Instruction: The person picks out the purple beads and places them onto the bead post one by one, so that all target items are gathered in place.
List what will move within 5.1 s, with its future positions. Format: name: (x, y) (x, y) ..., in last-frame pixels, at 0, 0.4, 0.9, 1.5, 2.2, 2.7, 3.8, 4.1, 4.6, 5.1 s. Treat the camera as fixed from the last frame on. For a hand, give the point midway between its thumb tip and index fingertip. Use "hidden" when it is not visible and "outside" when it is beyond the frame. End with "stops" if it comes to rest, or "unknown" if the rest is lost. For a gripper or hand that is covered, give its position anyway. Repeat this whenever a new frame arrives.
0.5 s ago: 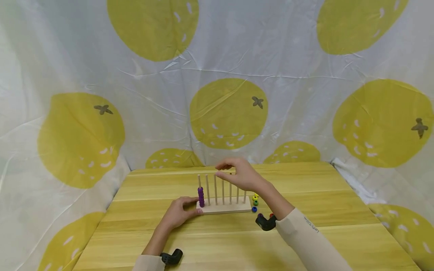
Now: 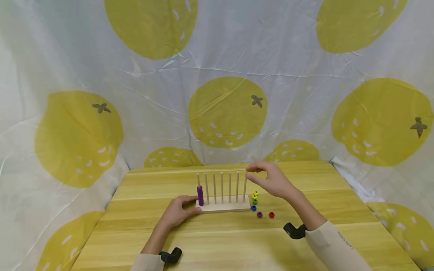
purple bead: (260, 215) (260, 215) (260, 215) (260, 215) (260, 215) (260, 214) (260, 194) (259, 182) (243, 170) (226, 164)
right hand: (242, 174) (255, 187) (258, 204) (256, 211) (253, 216) (253, 216) (254, 197) (253, 185) (237, 173) (219, 168)

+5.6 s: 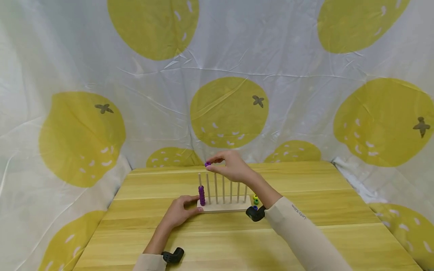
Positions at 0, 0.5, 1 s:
purple bead: (207, 164) (199, 171) (199, 172)
right hand: (201, 168) (192, 174) (193, 175)

